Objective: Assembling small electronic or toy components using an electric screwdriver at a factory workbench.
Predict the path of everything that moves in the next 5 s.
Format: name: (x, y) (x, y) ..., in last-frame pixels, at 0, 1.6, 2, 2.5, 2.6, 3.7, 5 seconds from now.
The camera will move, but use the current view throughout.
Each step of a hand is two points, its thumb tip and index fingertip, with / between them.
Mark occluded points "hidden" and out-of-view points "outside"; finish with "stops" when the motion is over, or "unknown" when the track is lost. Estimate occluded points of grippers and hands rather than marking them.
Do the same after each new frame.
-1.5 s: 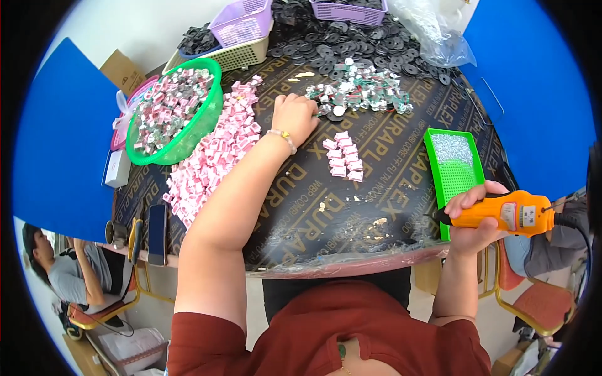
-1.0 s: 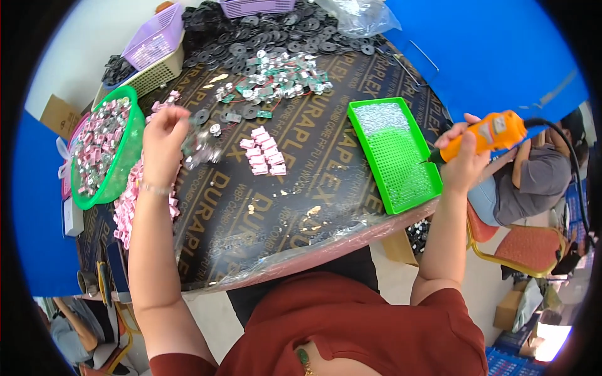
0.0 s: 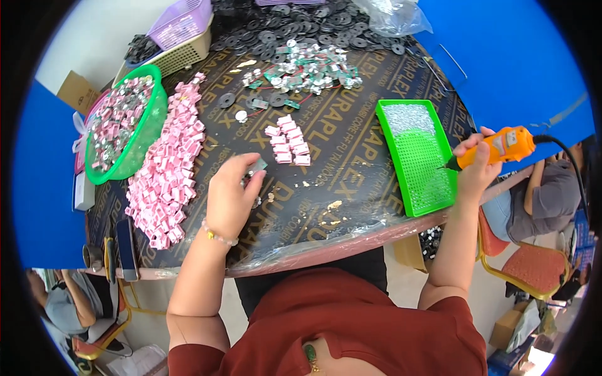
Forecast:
orange electric screwdriver: (495, 149) (365, 137) (354, 137) (356, 141) (356, 142) (352, 130) (491, 161)
green circuit board with wired speaker: (257, 167) (301, 189) (299, 189) (300, 192) stops
left hand: (260, 175)/(257, 158) (301, 195)/(296, 186) (300, 196)/(294, 188) (298, 199)/(295, 191) (298, 199)/(294, 191) (296, 201)/(291, 190) (293, 201)/(291, 192)
right hand: (483, 142)/(483, 130) (335, 156)/(331, 112) (321, 162)/(320, 114) (323, 169)/(321, 118) (322, 169)/(319, 117) (312, 162)/(307, 124) (491, 166)/(472, 118)

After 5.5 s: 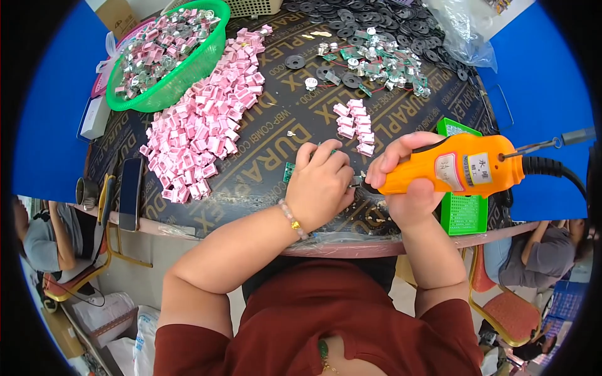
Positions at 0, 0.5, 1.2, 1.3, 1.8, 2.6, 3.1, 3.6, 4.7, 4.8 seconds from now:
orange electric screwdriver: (450, 167) (434, 164) (510, 210) (509, 211) (512, 214) (513, 211) (508, 206) (511, 213) (527, 217) (524, 216)
green circuit board with wired speaker: (356, 181) (338, 163) (307, 132) (295, 150) (255, 105) (259, 103) hidden hidden hidden hidden
green circuit board with wired speaker: hidden hidden hidden hidden (263, 120) (255, 153) (255, 153) hidden (301, 150) (331, 176)
green circuit board with wired speaker: (289, 173) (289, 173) (315, 172) (303, 179) (287, 193) stops
small pink plastic housing: hidden hidden hidden hidden hidden hidden hidden (351, 109) (373, 207) (373, 207)
left hand: (347, 190)/(348, 178) (349, 187)/(349, 177) (305, 148)/(304, 146) (296, 153)/(290, 148) (259, 124)/(255, 125) (257, 116)/(250, 113) (263, 51)/(259, 40) (345, 117)/(347, 111) (304, 162)/(292, 156) (333, 186)/(326, 175)
right hand: (422, 188)/(408, 133) (378, 187)/(380, 149) (514, 228)/(499, 168) (510, 228)/(496, 171) (513, 228)/(502, 177) (514, 222)/(505, 175) (507, 216)/(497, 174) (509, 222)/(503, 182) (523, 214)/(522, 193) (519, 211)/(518, 192)

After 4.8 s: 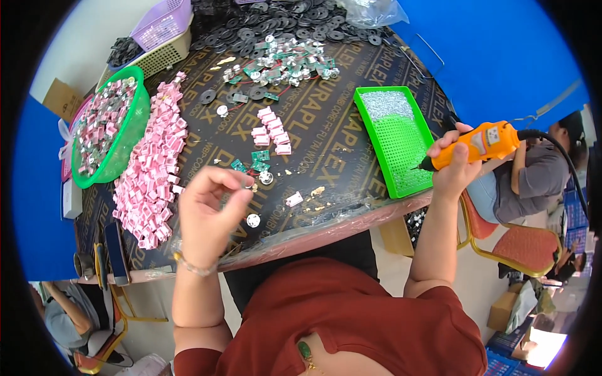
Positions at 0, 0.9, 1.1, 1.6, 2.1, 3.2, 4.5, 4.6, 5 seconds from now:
orange electric screwdriver: (475, 147) (473, 169) (414, 156) (363, 143) (360, 144) (425, 137) (472, 145) (472, 145) (439, 185)
green circuit board with wired speaker: (240, 186) (295, 197) (295, 197) (298, 196) (298, 196) (301, 197) (301, 197) (301, 197) hidden
left hand: (247, 194)/(235, 187) (295, 206)/(291, 194) (297, 205)/(292, 194) (298, 206)/(294, 194) (298, 205)/(295, 193) (299, 208)/(298, 192) (299, 208)/(296, 190) (299, 208)/(295, 190) (306, 214)/(303, 197)
right hand: (463, 144)/(459, 126) (476, 186)/(459, 129) (398, 184)/(373, 123) (328, 174)/(317, 123) (324, 178)/(316, 127) (400, 157)/(375, 117) (458, 142)/(455, 127) (458, 143)/(455, 128) (446, 226)/(405, 156)

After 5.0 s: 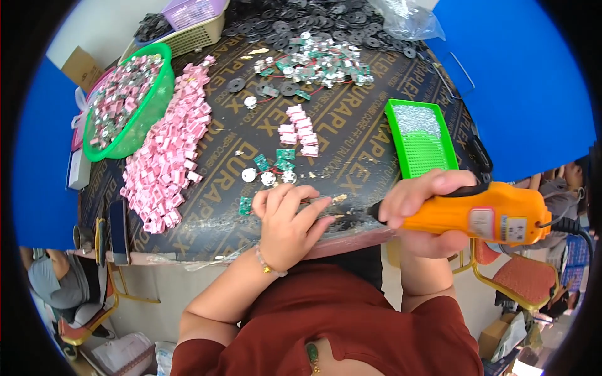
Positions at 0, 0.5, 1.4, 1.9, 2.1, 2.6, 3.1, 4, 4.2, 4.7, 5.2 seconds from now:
orange electric screwdriver: (470, 213) (424, 199) (403, 181) (375, 188) (378, 181) (472, 191) (467, 188) (473, 186) (484, 189) (503, 171) (496, 167)
green circuit board with wired speaker: (284, 164) (284, 164) (284, 164) (284, 164) (284, 164) (284, 164) (284, 164) (288, 136) (293, 145) (305, 167) (317, 188)
green circuit board with wired speaker: (262, 163) (262, 163) (262, 163) (262, 163) (262, 163) (262, 163) (263, 157) hidden hidden (225, 183) (225, 183)
small pink plastic housing: (289, 139) (289, 139) (289, 139) (289, 139) (289, 139) (289, 139) (289, 139) hidden hidden hidden (317, 190)
left hand: (325, 220)/(326, 203) (319, 217)/(316, 210) (321, 213)/(316, 197) (323, 206)/(318, 199) (323, 207)/(317, 202) (154, 59)/(136, 45) (260, 157)/(252, 157) (283, 143)/(287, 128) (289, 143)/(298, 133) (306, 190)/(318, 181) (315, 196)/(319, 183)
right hand: (470, 254)/(442, 179) (430, 243)/(385, 175) (385, 212)/(360, 159) (327, 218)/(331, 175) (349, 210)/(342, 166) (474, 214)/(453, 153) (466, 206)/(450, 155) (468, 205)/(457, 154) (480, 207)/(469, 156) (490, 167)/(490, 148) (482, 160)/(482, 147)

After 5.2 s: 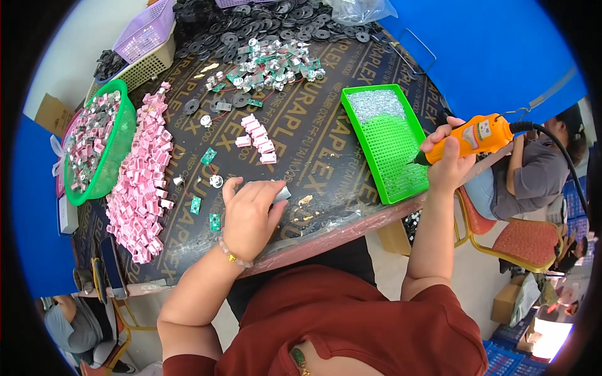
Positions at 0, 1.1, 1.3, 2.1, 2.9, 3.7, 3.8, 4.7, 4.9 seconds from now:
orange electric screwdriver: (468, 139) (344, 132) (339, 133) (342, 144) (371, 157) (336, 131) (331, 131) (466, 147) (469, 155)
right hand: (449, 134)/(449, 120) (302, 171)/(296, 117) (310, 168)/(294, 120) (303, 179)/(296, 126) (391, 196)/(334, 128) (305, 164)/(295, 128) (296, 167)/(290, 134) (449, 145)/(445, 127) unknown

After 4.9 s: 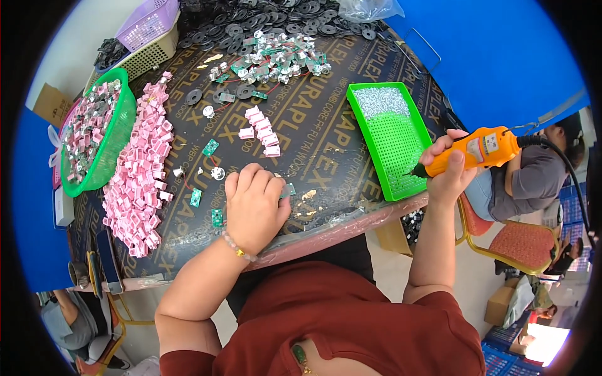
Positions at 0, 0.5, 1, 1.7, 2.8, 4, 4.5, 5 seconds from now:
orange electric screwdriver: (474, 155) (485, 183) (339, 160) (327, 157) (446, 173) (490, 163) (476, 141) (491, 152)
green circuit board with wired speaker: (210, 148) (210, 148) (210, 148) (210, 148) hidden (256, 159) (290, 194) (288, 194)
small pink plastic housing: (246, 133) (246, 133) (246, 133) (246, 133) (246, 133) (258, 159) hidden hidden
left hand: (282, 199)/(282, 185) (283, 199)/(283, 188) (288, 198)/(282, 190) (288, 194)/(285, 191) (224, 165)/(217, 152) (255, 164)/(257, 152) (286, 204)/(292, 196) (289, 202)/(287, 191)

